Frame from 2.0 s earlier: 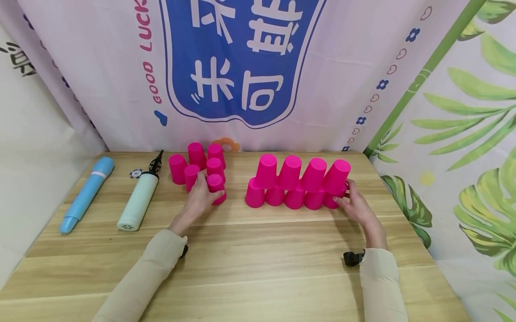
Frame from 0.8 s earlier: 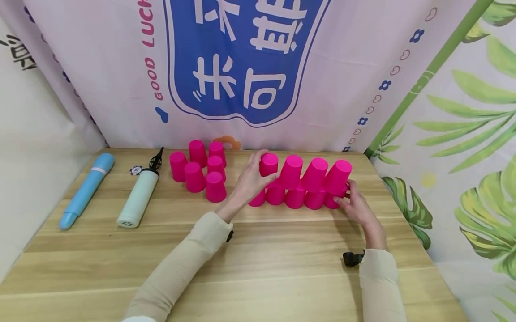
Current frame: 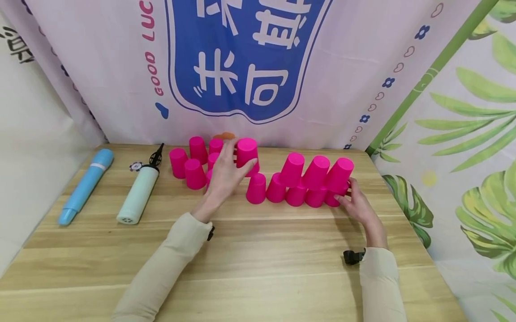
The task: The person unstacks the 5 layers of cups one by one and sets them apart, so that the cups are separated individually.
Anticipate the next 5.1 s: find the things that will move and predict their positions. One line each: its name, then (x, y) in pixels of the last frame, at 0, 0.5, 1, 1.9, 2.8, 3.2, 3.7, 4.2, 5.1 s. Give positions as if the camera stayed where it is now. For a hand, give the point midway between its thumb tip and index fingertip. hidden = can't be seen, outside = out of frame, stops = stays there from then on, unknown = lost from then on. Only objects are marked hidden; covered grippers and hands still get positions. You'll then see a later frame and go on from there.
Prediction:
pink plastic cup: (248, 157) (219, 154) (191, 156) (171, 180) (178, 188) (162, 190) stops
pink plastic cup: (292, 170) (292, 170) (292, 170) (292, 170) (292, 170) (292, 170) (292, 170) (294, 168) (260, 162)
left hand: (241, 150) (213, 148) (185, 151) (163, 173) (167, 181) (184, 168) (279, 159) (290, 162) (253, 155)

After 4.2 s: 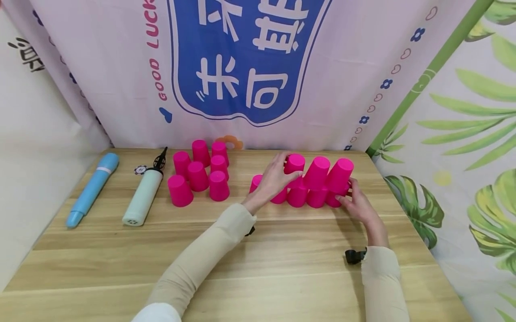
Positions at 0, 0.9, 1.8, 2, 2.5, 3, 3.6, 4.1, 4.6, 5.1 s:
pink plastic cup: (294, 169) (261, 163) (215, 167) (207, 171) (198, 186) (200, 196) stops
left hand: (290, 163) (254, 156) (207, 159) (199, 162) (190, 177) (192, 187) (192, 184) (275, 162) (312, 165) (310, 165)

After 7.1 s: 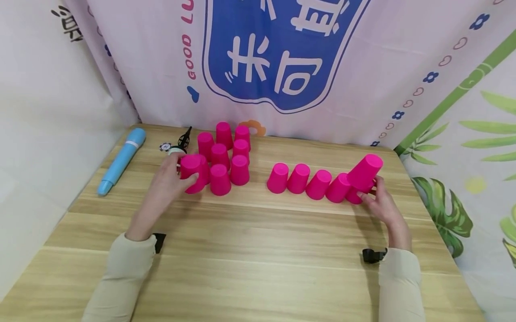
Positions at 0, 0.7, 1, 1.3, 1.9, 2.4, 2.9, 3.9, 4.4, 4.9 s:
pink plastic cup: (192, 173) (194, 190) stops
pink plastic cup: (364, 173) (364, 173) (364, 173) (364, 173) (364, 173) (368, 170) (349, 168) (245, 175) (241, 185) (239, 186)
left hand: (184, 165) (187, 181) (186, 182) (205, 168) (347, 161) (362, 163) (342, 164) (240, 170) (235, 179) (233, 181)

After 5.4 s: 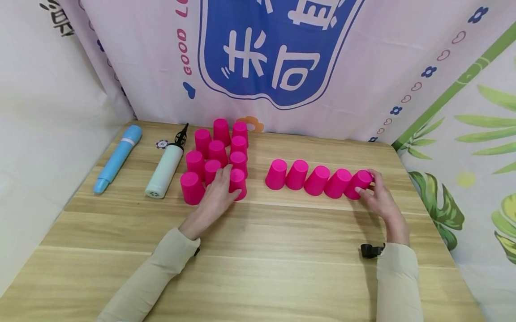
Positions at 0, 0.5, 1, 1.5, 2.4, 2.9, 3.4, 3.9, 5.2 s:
pink plastic cup: (276, 174) (276, 174) (280, 175) (278, 174) (259, 149) (258, 151) (255, 146) stops
pink plastic cup: (297, 174) (297, 174) (297, 174) (297, 174) (297, 174) (297, 174) (297, 174) (299, 174) (262, 171)
left hand: (230, 178) (248, 159) (280, 167) (277, 167) (254, 141) (255, 143) (290, 159) (296, 167) (258, 159)

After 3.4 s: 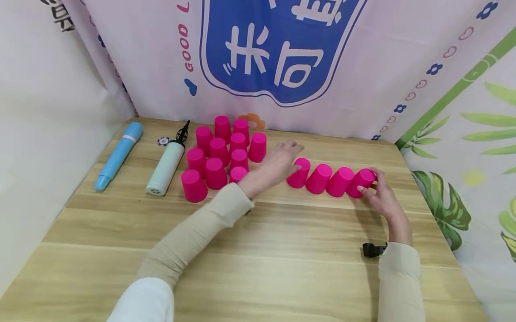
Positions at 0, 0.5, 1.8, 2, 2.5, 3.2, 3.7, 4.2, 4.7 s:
pink plastic cup: (299, 174) (302, 173) (263, 169) (262, 169) (262, 170) (258, 164) stops
pink plastic cup: (318, 178) (318, 178) (318, 178) (318, 178) (318, 178) (321, 178) (320, 178) (279, 183) (268, 183)
left hand: (292, 157) (298, 165) (259, 157) (258, 157) (265, 156) (317, 170) (313, 172) (275, 177) (261, 182)

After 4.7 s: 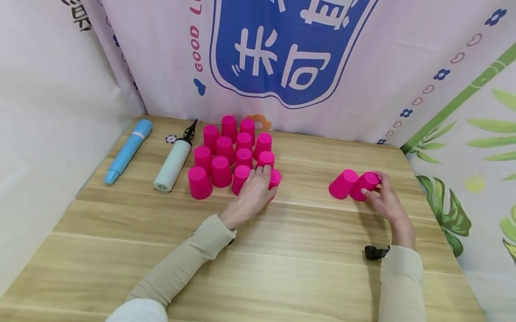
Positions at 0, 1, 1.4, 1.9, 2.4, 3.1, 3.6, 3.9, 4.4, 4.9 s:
pink plastic cup: (343, 184) (343, 184) (348, 182) (345, 185) (288, 178) (222, 186) (221, 191) stops
pink plastic cup: (364, 186) (364, 186) (364, 186) (364, 186) (364, 186) (364, 186) (364, 186) (364, 186) (362, 187) (338, 172)
left hand: (266, 181) (324, 175) (341, 178) (338, 180) (285, 173) (216, 180) (215, 185) stops
right hand: (362, 181) (361, 180) (360, 181) (360, 181) (361, 181) (361, 181) (361, 181) (361, 181) (360, 181) (337, 168)

